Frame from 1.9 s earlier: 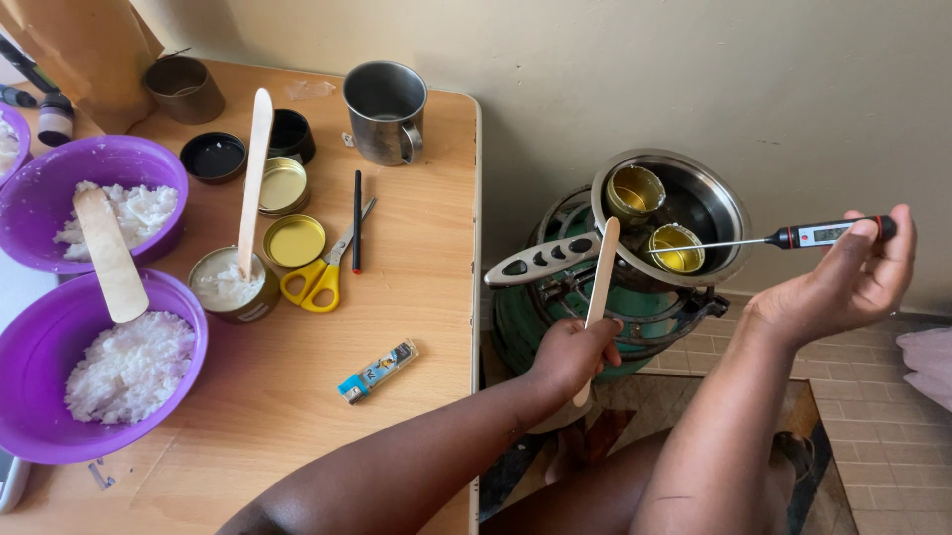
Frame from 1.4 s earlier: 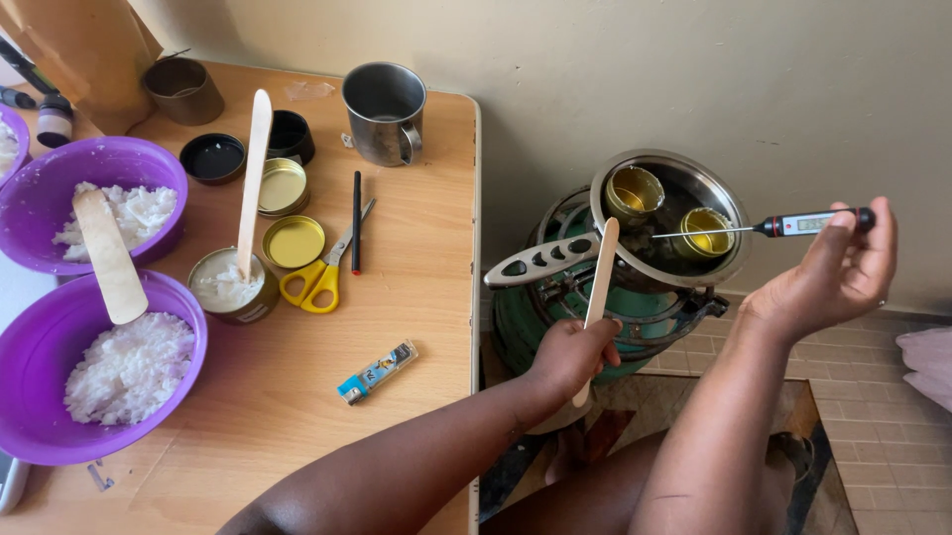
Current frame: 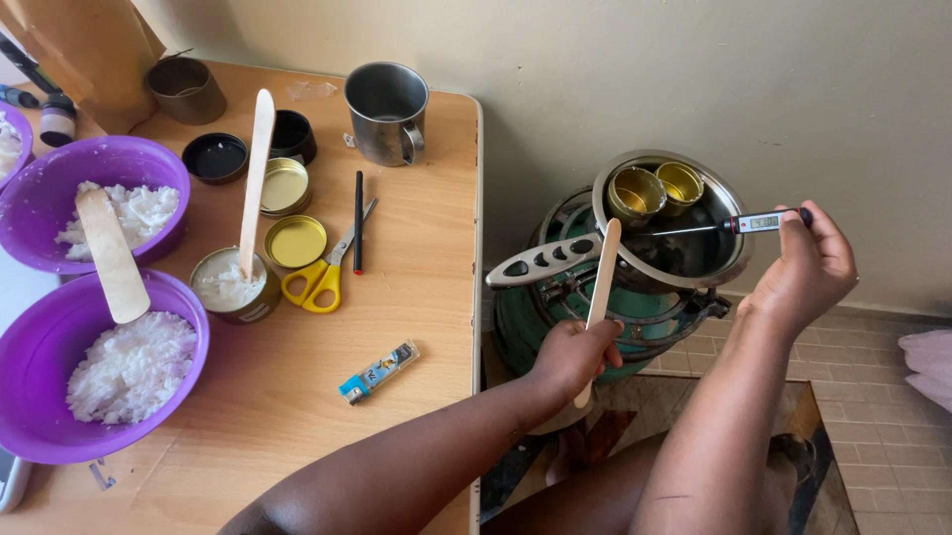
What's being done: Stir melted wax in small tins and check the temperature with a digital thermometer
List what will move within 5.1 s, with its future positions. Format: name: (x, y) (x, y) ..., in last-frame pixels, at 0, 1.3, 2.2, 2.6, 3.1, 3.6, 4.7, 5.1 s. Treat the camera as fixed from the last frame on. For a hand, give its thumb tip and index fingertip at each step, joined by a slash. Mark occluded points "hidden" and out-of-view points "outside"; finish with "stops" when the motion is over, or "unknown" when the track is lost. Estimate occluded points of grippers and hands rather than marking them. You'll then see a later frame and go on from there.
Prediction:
digital probe thermometer: (753, 223) (754, 222) (796, 236) (801, 240) (795, 233) (763, 217) (774, 232) (775, 234)
wooden stirring stick: (601, 297) (601, 297) (601, 299) (600, 299) (600, 298) (594, 293) (578, 292) (577, 291)
left hand: (617, 319)/(616, 366) (618, 319)/(618, 365) (619, 319)/(618, 367) (620, 319)/(617, 367) (619, 318)/(618, 365) (616, 316)/(613, 362) (610, 309)/(603, 353) (608, 307)/(601, 351)
right hand: (791, 217)/(811, 201) (791, 217)/(810, 203) (842, 234)/(869, 221) (849, 237)/(876, 226) (836, 231)/(865, 218) (802, 211)/(827, 196) (814, 227)/(842, 212) (813, 232)/(839, 215)

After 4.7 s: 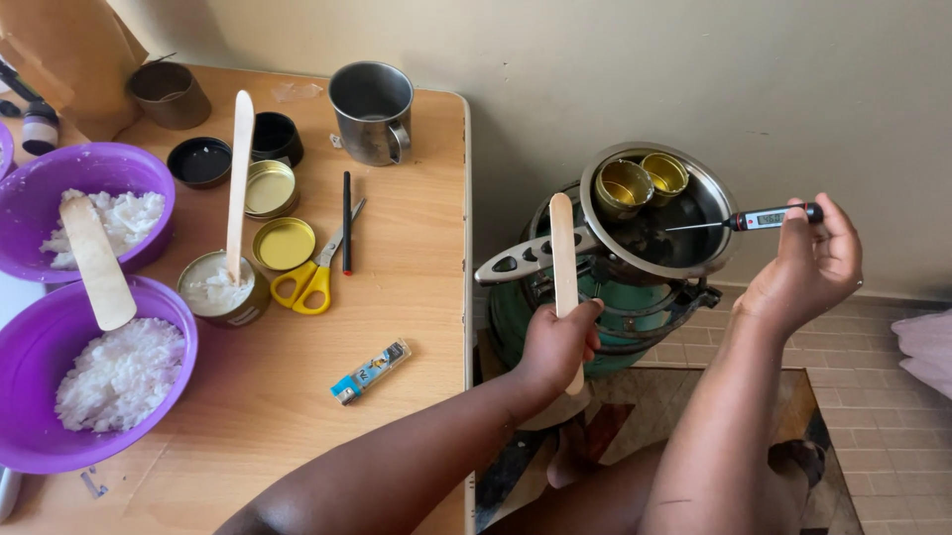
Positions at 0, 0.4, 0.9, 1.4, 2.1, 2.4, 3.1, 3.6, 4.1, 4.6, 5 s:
digital probe thermometer: (759, 220) (760, 222) (733, 211) (720, 206) (726, 209) (727, 210) (724, 223) (718, 223) (719, 229) (722, 228) (727, 228)
right hand: (798, 214)/(825, 198) (797, 218)/(822, 201) (770, 201)/(790, 186) (755, 197)/(774, 180) (761, 202)/(782, 184) (759, 202)/(781, 184) (757, 211)/(774, 197) (752, 209)/(764, 201) (749, 218)/(769, 203) (756, 216)/(774, 204) (762, 215)/(779, 204)

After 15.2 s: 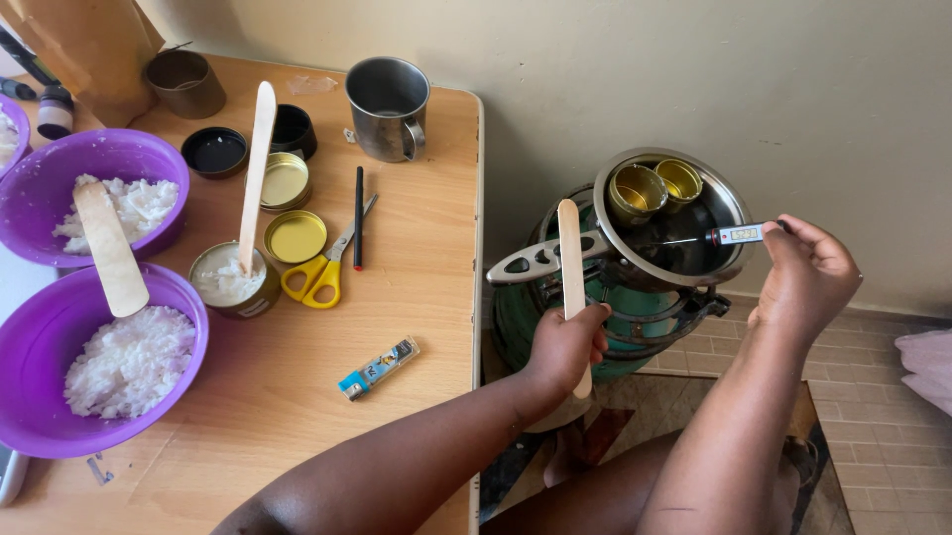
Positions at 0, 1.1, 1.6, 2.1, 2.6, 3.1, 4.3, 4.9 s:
digital probe thermometer: (733, 235) (731, 234) (755, 223) (755, 224) (750, 226) (748, 226) (771, 230) (781, 241)
right hand: (768, 222)/(786, 212) (767, 222)/(784, 211) (794, 217)/(814, 205) (795, 218)/(812, 210) (789, 216)/(807, 209) (787, 217)/(806, 206) (815, 222)/(835, 217) (824, 236)/(844, 228)

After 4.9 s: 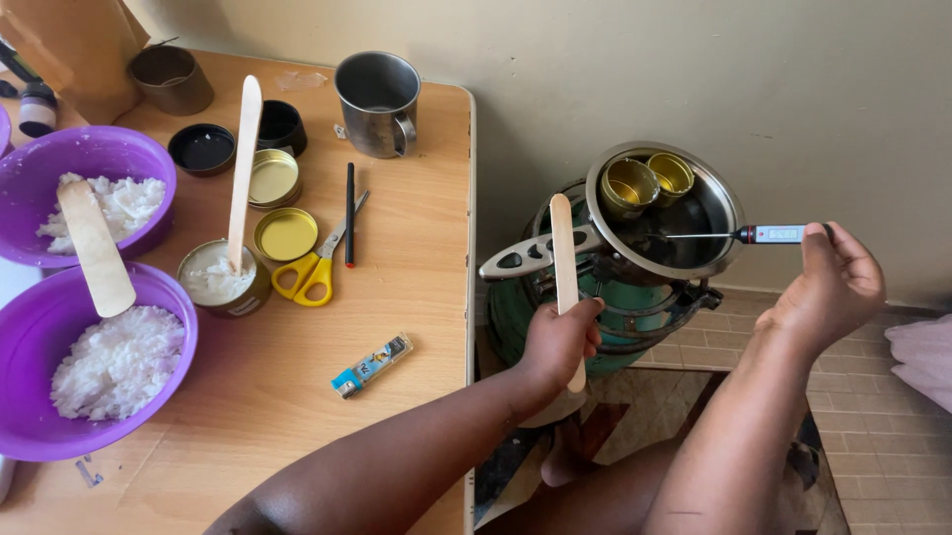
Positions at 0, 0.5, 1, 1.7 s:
digital probe thermometer: (772, 233) (771, 234) (761, 225) (750, 215)
right hand: (815, 228)/(834, 220) (813, 227)/(835, 222) (802, 218)/(824, 211) (789, 210)/(813, 198)

